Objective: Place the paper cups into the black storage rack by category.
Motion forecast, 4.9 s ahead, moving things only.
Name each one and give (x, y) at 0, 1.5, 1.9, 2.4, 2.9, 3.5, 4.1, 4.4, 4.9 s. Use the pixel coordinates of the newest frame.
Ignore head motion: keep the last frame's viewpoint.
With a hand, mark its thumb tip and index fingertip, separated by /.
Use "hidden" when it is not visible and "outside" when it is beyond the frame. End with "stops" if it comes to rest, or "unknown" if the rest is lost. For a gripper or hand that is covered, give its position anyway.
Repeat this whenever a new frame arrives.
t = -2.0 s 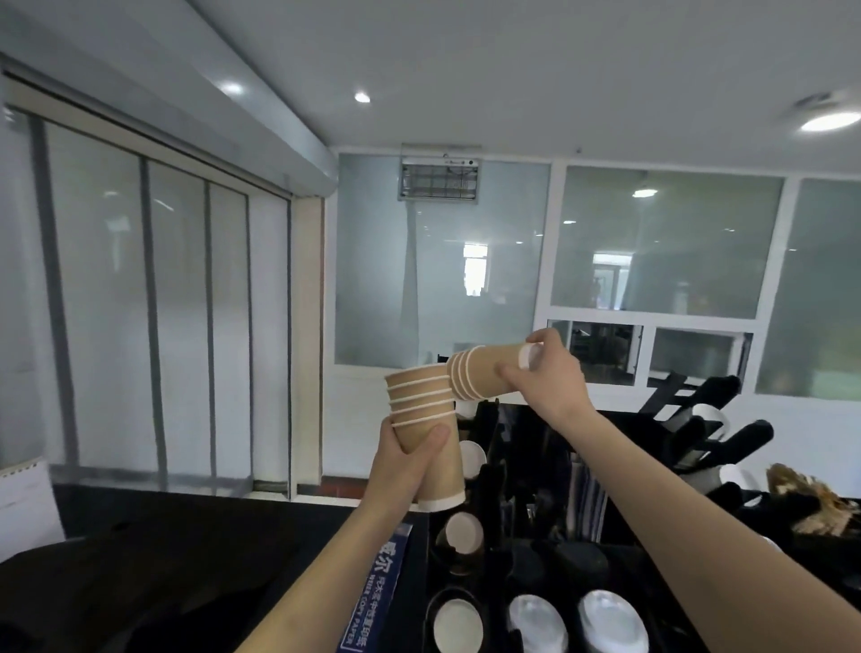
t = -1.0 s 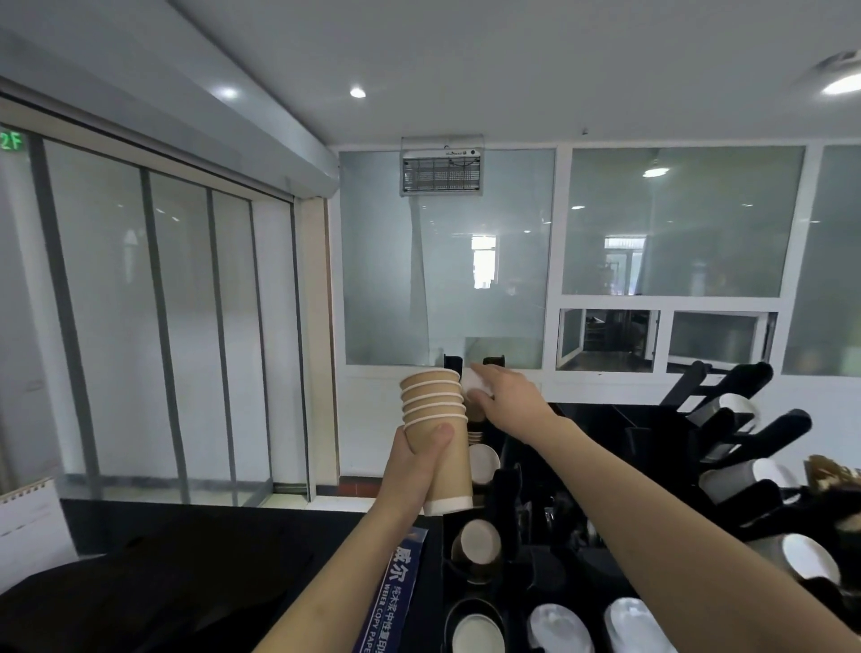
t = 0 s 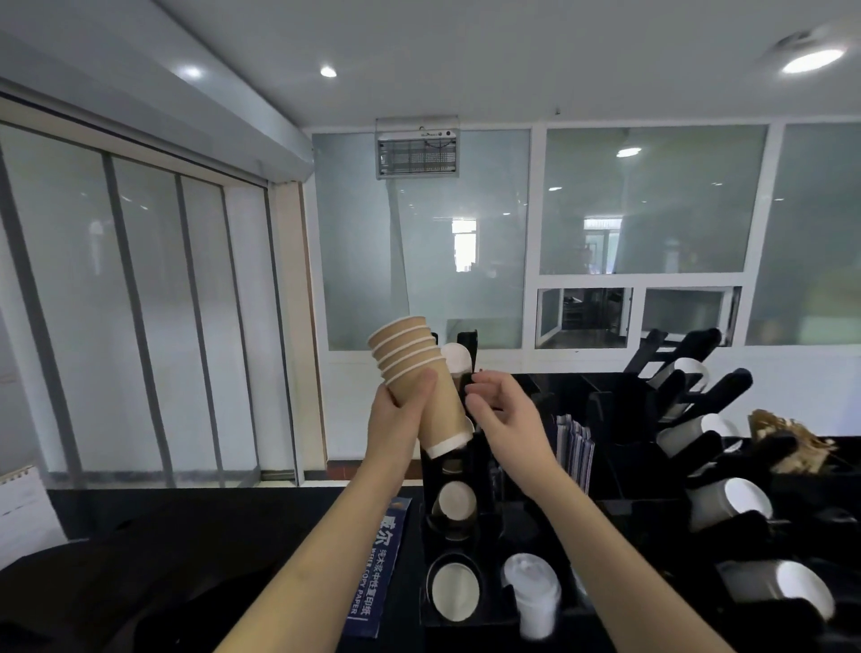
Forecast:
stack of brown paper cups: (421, 386) (460, 396) (454, 414) stops
left hand: (432, 370)/(417, 373) (422, 425)/(426, 429) (422, 425)/(427, 430) (422, 425)/(425, 433) (414, 435)/(410, 419) (588, 652)/(606, 648) outside outside outside
right hand: (472, 397)/(471, 377) (453, 390)/(464, 345) (444, 417)/(452, 377) (441, 421)/(451, 385) (469, 415)/(475, 378) (675, 641)/(662, 613) outside outside outside

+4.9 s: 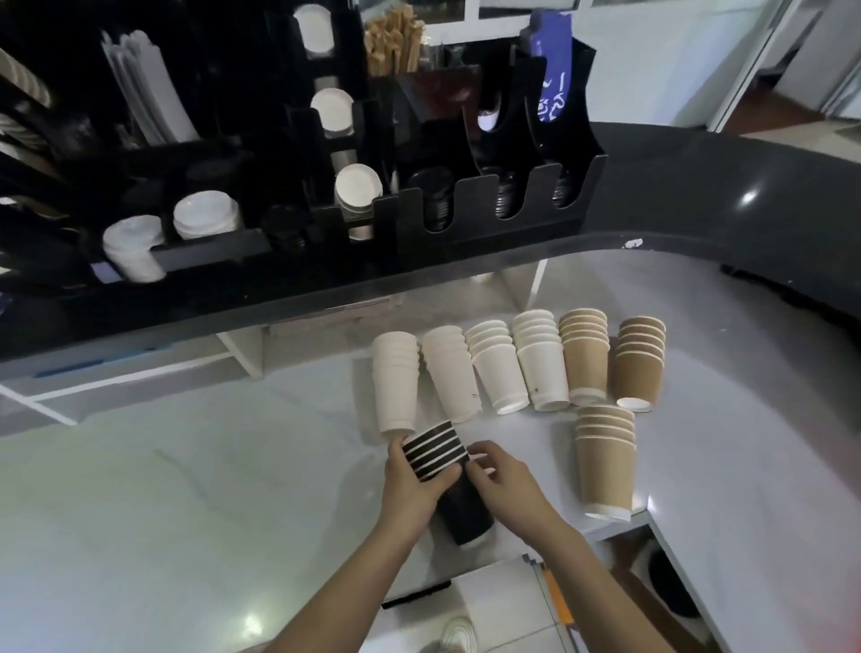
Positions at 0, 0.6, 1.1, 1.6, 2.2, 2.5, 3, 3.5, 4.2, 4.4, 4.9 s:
stack of black paper cups: (451, 485) (554, 475) (570, 448) (420, 370) outside outside outside outside outside outside outside
stack of brown paper cups: (605, 462) (605, 462) (609, 439) (502, 354) (101, 275) outside outside outside outside outside outside
left hand: (462, 470)/(419, 434) (563, 461)/(512, 406) (576, 429)/(524, 372) (422, 343)/(376, 300) outside outside outside outside outside outside outside
right hand: (467, 458)/(464, 450) (610, 460)/(644, 450) (598, 451)/(630, 437) (483, 385)/(516, 355) (59, 358)/(132, 282) outside outside outside outside outside outside

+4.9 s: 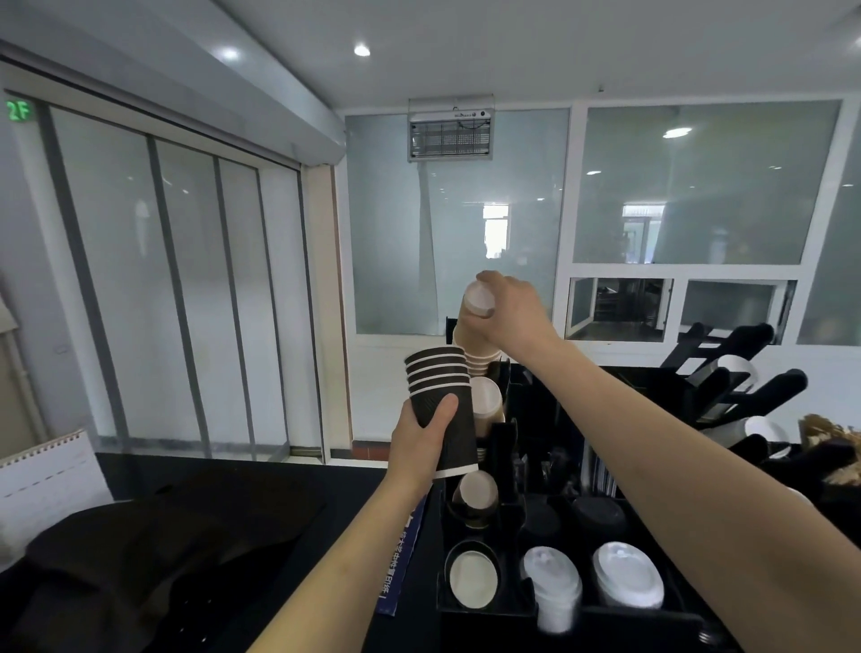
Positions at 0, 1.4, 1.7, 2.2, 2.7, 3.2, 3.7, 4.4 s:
stack of black paper cups: (443, 411) (441, 411) (440, 408) (441, 421) (490, 490) (524, 547) (500, 535) (492, 552)
left hand: (454, 393)/(437, 389) (451, 393)/(437, 390) (451, 387)/(437, 390) (452, 406)/(442, 401) (465, 514)/(461, 499) (440, 577)/(445, 573) (438, 578)/(446, 581) (437, 578)/(449, 588)
right hand: (463, 314)/(481, 279) (463, 334)/(472, 300) (466, 334)/(473, 298) (501, 403)/(502, 383) (513, 547)/(536, 496) (548, 598)/(571, 534) (517, 583)/(529, 497) (495, 584)/(507, 503)

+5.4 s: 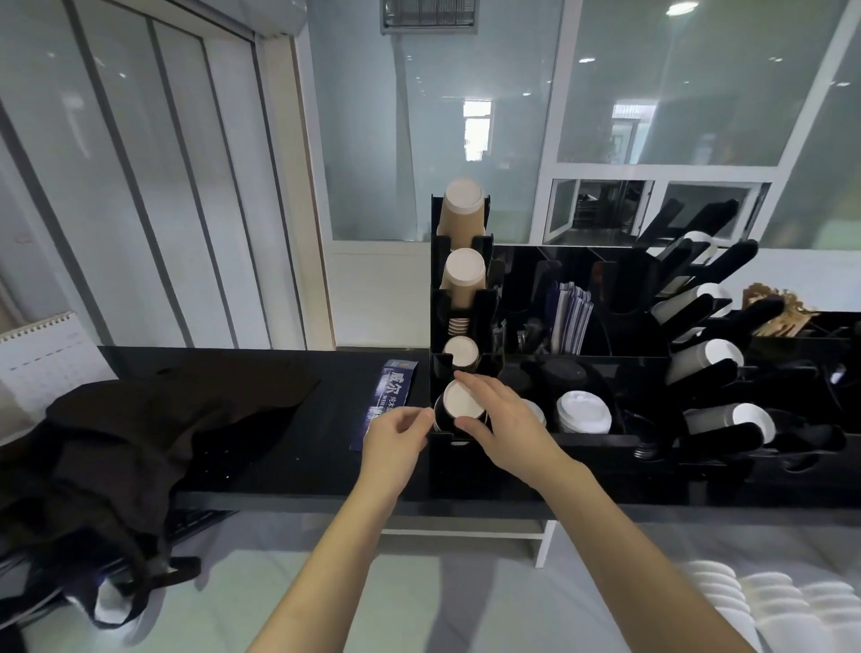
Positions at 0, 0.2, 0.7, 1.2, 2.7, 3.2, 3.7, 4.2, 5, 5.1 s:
stack of white paper cups: (720, 600) (720, 600) (720, 600) (720, 600) (824, 571) (850, 470) (745, 335) (732, 297) (720, 267) (720, 267)
stack of white paper cups: (780, 613) (780, 613) (780, 613) (780, 613) outside outside outside (812, 197) (765, 211) (756, 216)
left hand: (429, 409)/(433, 408) (422, 413)/(429, 402) (548, 526)/(562, 524) (745, 635)/(720, 615) outside/(798, 537) outside/(808, 432) (800, 357)/(731, 315) (791, 306)/(720, 286) (772, 274)/(706, 257) (775, 272)/(703, 257)
right hand: (459, 419)/(460, 369) (464, 427)/(477, 369) (629, 543)/(626, 507) outside/(844, 640) outside outside outside (828, 194)/(848, 157) (753, 218)/(768, 170) (739, 232)/(750, 182)

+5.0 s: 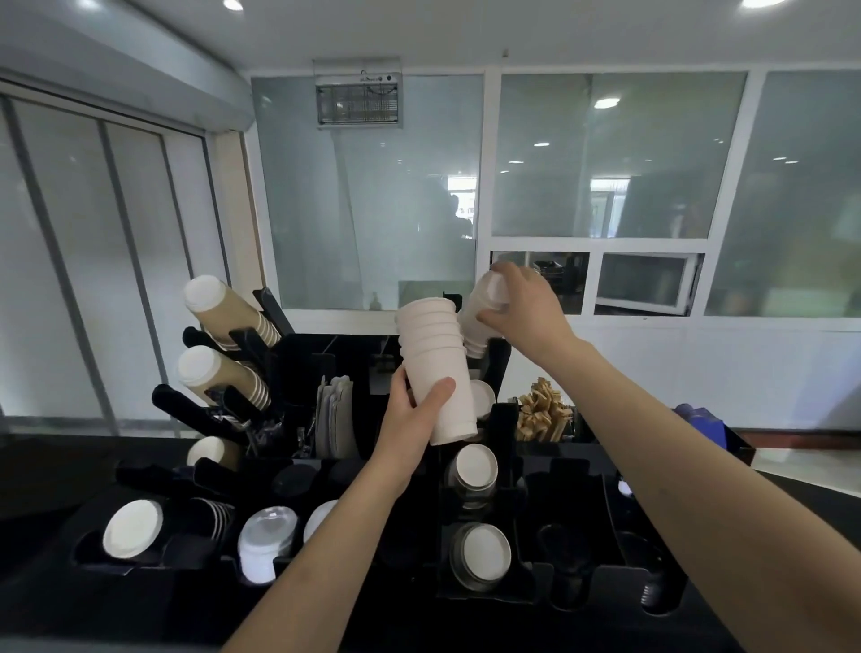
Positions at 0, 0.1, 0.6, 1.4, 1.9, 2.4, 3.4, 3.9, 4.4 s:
stack of white paper cups: (437, 370) (437, 371) (436, 369) (422, 351) (473, 361) (536, 361) (485, 363) (475, 381) (476, 383)
left hand: (455, 384)/(427, 359) (455, 382)/(425, 358) (451, 381)/(424, 359) (447, 368)/(408, 349) (492, 388)/(460, 365) (452, 428)/(448, 395) (427, 437)/(450, 391) stops
right hand: (481, 317)/(495, 268) (477, 329)/(488, 279) (468, 323)/(481, 296) (507, 336)/(502, 322) (499, 414)/(519, 381) (576, 375)/(608, 356) (475, 351)/(504, 306) (471, 370)/(484, 335) (472, 379)/(484, 341)

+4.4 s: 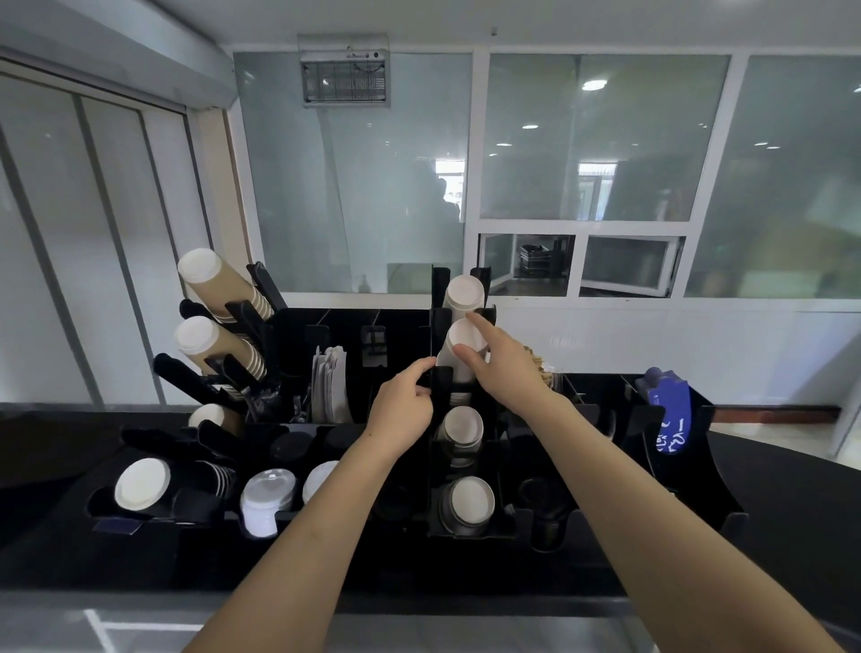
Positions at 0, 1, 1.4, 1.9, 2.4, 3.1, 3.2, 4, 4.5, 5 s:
stack of white paper cups: hidden outside outside outside outside outside outside (500, 552) (399, 450) (403, 425)
stack of white paper cups: hidden outside outside outside outside outside outside (582, 511) (546, 395) (500, 401)
left hand: (418, 394)/(434, 353) outside outside outside outside outside/(500, 605) outside/(489, 587) (514, 559)/(474, 490) (411, 450)/(394, 427) (410, 417)/(399, 405)
right hand: (459, 344)/(470, 310) outside outside outside outside outside outside (557, 579)/(581, 510) (561, 439)/(583, 390) (516, 398)/(539, 358)

